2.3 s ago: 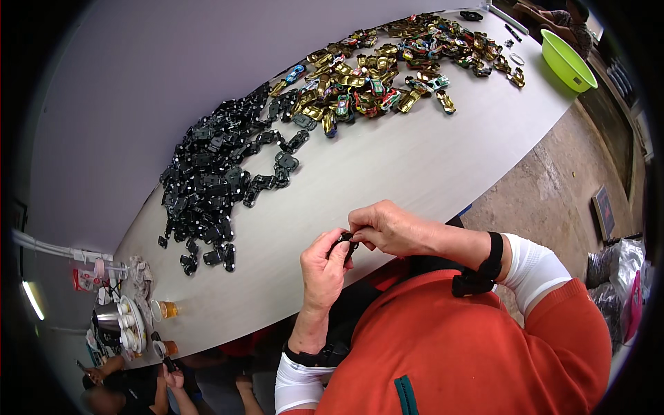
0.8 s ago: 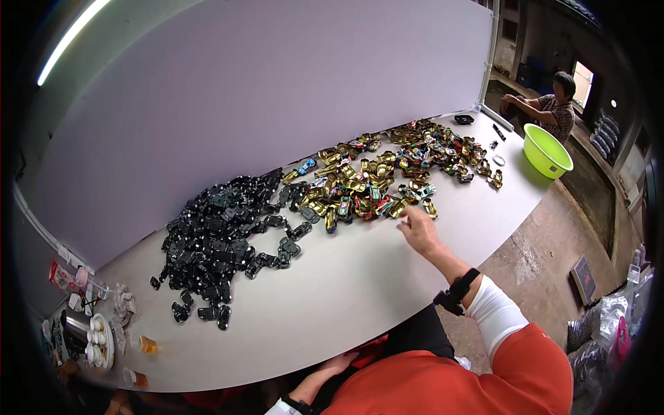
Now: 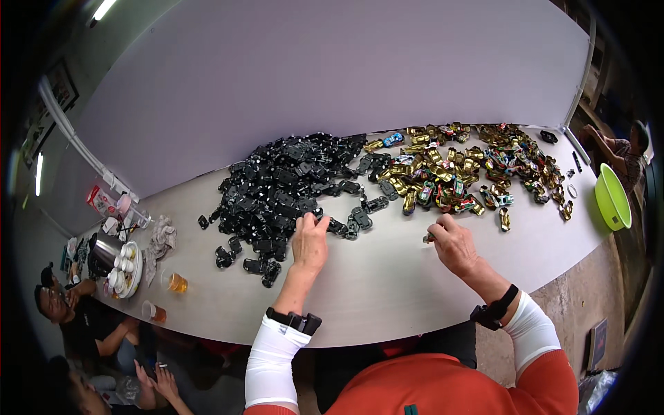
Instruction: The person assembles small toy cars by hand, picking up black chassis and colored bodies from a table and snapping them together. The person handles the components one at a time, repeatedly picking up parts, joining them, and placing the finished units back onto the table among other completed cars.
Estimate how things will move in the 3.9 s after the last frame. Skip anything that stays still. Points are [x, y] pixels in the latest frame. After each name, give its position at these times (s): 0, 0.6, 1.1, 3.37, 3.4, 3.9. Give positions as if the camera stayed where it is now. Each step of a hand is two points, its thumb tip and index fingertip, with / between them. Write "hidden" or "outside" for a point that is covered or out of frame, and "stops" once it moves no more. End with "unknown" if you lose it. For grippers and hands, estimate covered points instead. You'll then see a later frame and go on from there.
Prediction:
green and gold toy car body: [430, 238] [369, 249] [377, 244] [418, 261] [418, 261] [406, 288]
black toy car chassis: [333, 226] [359, 247] [352, 240] [372, 293] [372, 294] [382, 289]
left hand: [322, 234]/[327, 223] [365, 258]/[363, 238] [351, 243]/[353, 237] [364, 296]/[369, 276] [364, 296]/[369, 276] [375, 293]/[378, 270]
right hand: [438, 237]/[436, 233] [378, 244]/[376, 244] [387, 242]/[384, 242] [408, 265]/[427, 257] [408, 265]/[427, 257] [402, 293]/[405, 279]

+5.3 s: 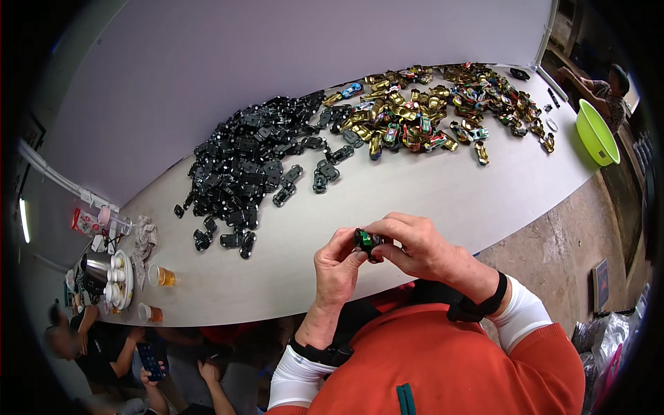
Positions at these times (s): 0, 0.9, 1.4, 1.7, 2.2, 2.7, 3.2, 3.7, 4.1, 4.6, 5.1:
green and gold toy car body: [366, 241] [372, 245] [373, 248] [349, 235] [346, 236] [348, 242] [351, 241] [354, 238] [342, 240] [364, 259] [368, 260]
black toy car chassis: [364, 245] [371, 248] [373, 253] [347, 240] [341, 240] [346, 245] [349, 245] [352, 242] [345, 247] [361, 263] [365, 264]
small black-handled screwdriver: hidden hidden hidden hidden hidden [373, 249] [373, 242] [375, 243] [389, 239] [384, 252] [386, 253]
left hand: [367, 254]/[361, 227] [377, 256]/[371, 230] [374, 248]/[364, 230] [340, 240]/[340, 231] [336, 235]/[344, 233] [339, 240]/[336, 237] [351, 238]/[342, 239] [351, 235]/[343, 239] [349, 240]/[353, 235] [372, 264]/[375, 257] [372, 266]/[375, 264]
right hand: [378, 252]/[371, 233] [384, 254]/[375, 241] [376, 235]/[376, 230] [398, 230]/[403, 224] [389, 236]/[389, 222] [378, 246]/[367, 241] [374, 241]/[367, 238] [376, 243]/[366, 243] [389, 237]/[381, 240] [378, 259]/[377, 260] [382, 256]/[380, 259]

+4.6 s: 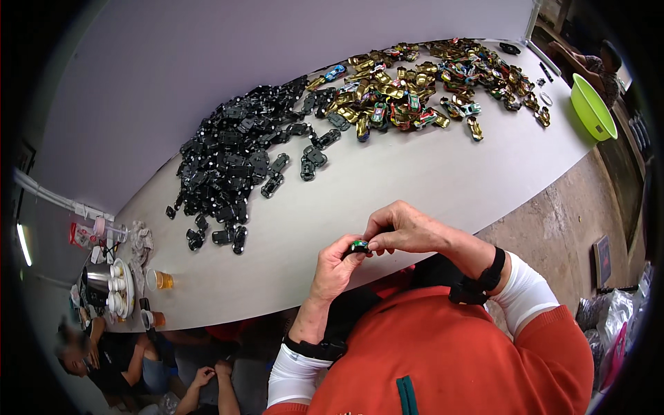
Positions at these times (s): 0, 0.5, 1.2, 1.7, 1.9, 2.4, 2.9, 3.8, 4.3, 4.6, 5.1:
green and gold toy car body: [358, 246] [362, 247] [376, 280] hidden hidden hidden hidden hidden hidden hidden hidden
black toy car chassis: [355, 250] [360, 251] [375, 283] hidden hidden hidden hidden hidden hidden hidden hidden
blue and gold toy car body: [474, 129] [474, 129] [474, 129] [474, 129] [476, 128] [412, 183] [405, 179] [390, 173] [361, 204] [357, 212] [352, 221]
black toy car chassis: [307, 169] [307, 169] [307, 169] [307, 169] [307, 169] [301, 172] [316, 211] [336, 226] [334, 228] [340, 227] [342, 231]
small black-handled screwdriver: [378, 238] [380, 238] [411, 218] hidden hidden hidden hidden hidden [383, 201] [379, 210] [378, 220]
left hand: [367, 250]/[369, 243] [366, 253]/[369, 250] [380, 287]/[387, 278] [382, 282]/[375, 265] [371, 312]/[371, 295] [313, 170]/[298, 169] [317, 219]/[310, 208] [330, 231]/[327, 215] [328, 233]/[329, 214] [335, 232]/[334, 212] [341, 236]/[337, 216]
right hand: [372, 245]/[371, 247] [376, 242]/[374, 245] [397, 201]/[394, 209] [472, 142]/[484, 132] [474, 137]/[484, 132] [420, 180]/[422, 181] [367, 188]/[367, 190] [387, 181]/[388, 172] [366, 214]/[366, 206] [363, 224]/[362, 213] [364, 232]/[365, 222]

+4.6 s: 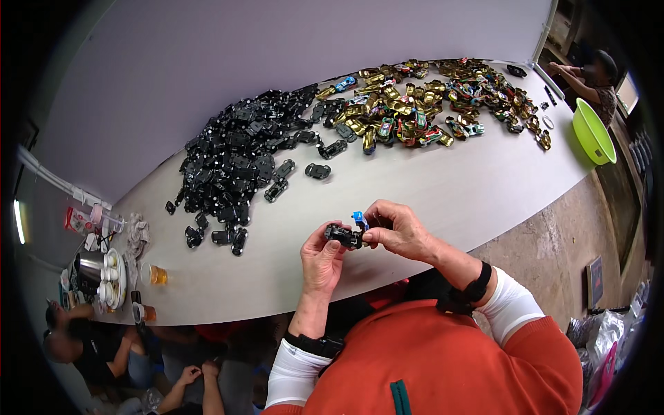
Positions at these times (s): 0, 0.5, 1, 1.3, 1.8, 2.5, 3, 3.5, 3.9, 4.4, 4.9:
blue and gold toy car body: [361, 223] [356, 231] [349, 240] [349, 243] [354, 251] [352, 239] [351, 235] [344, 239] [365, 254] stops
black toy car chassis: [343, 237] [346, 240] [351, 245] [352, 247] [355, 255] [348, 244] [348, 239] [346, 247] [360, 260] stops
small black-handled screwdriver: [381, 222] [379, 232] hidden hidden hidden [369, 246] [370, 241] [378, 239] [373, 254] stops
left hand: [337, 240]/[337, 222] [343, 245]/[339, 226] [353, 254]/[347, 229] [356, 253]/[350, 228] [352, 245]/[350, 235] [339, 234]/[340, 234] [341, 232]/[337, 234] [348, 243]/[352, 232] [361, 262]/[367, 253] stops
right hand: [365, 235]/[364, 224] [365, 243]/[367, 233] [364, 257]/[352, 232] [365, 258]/[349, 236] [364, 248]/[366, 235] [371, 245]/[362, 245] [372, 242]/[361, 244] [385, 238]/[375, 241] [379, 254]/[372, 259] stops

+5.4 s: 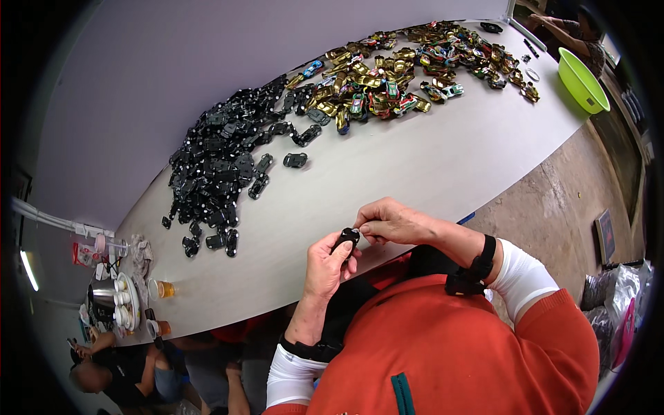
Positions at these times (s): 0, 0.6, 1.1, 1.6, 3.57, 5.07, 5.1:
black toy car chassis: [295, 160] [295, 160] [299, 160] [311, 195] [312, 227] [315, 243] [316, 244]
blue and gold toy car body: hidden hidden hidden hidden [337, 212] [334, 227] [332, 228]
left hand: [350, 241]/[355, 237] [382, 273]/[383, 278] [356, 311]/[361, 294] [307, 196]/[308, 181] [305, 225]/[312, 214] [320, 250]/[313, 225] [321, 250]/[313, 225]
right hand: [363, 229]/[359, 235] [373, 189]/[370, 185] [312, 167]/[307, 155] [324, 185]/[326, 190] [350, 198]/[353, 206] [335, 240]/[340, 229] [336, 241]/[340, 229]

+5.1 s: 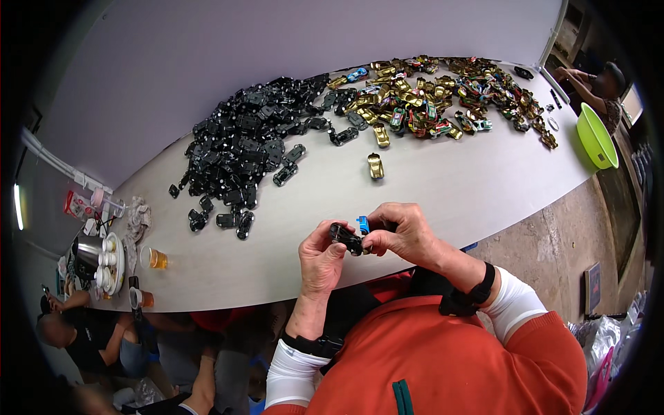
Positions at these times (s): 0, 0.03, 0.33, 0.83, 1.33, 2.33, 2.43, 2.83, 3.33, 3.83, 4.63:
black toy car chassis: [347, 239] [347, 239] [353, 234] [362, 243] [365, 256] [345, 234] [347, 233] [349, 224] [349, 223] [351, 244] [362, 248]
blue and gold toy car body: [363, 227] [362, 228] [360, 225] [364, 238] [365, 251] [352, 231] [353, 231] [353, 221] [353, 220] [354, 237] [367, 243]
small black-handled screwdriver: [384, 225] [383, 225] [383, 226] hidden hidden [369, 238] [370, 238] [371, 229] [371, 227] [375, 232] [380, 241]
left hand: [346, 247]/[341, 222] [347, 247]/[342, 221] [352, 239]/[348, 218] [365, 255]/[360, 227] [368, 269]/[362, 237] [339, 223]/[338, 224] [341, 223]/[339, 223] [346, 215]/[339, 219] [343, 212]/[338, 216] [362, 243]/[359, 240] [373, 251]/[372, 249]
right hand: [363, 240]/[368, 230] [363, 240]/[368, 231] [362, 237]/[368, 226] [370, 254]/[370, 227] [375, 273]/[365, 245] [373, 237]/[368, 238] [374, 238]/[372, 239] [372, 233]/[371, 228] [371, 230]/[371, 230] [383, 230]/[379, 232] [383, 243]/[376, 244]

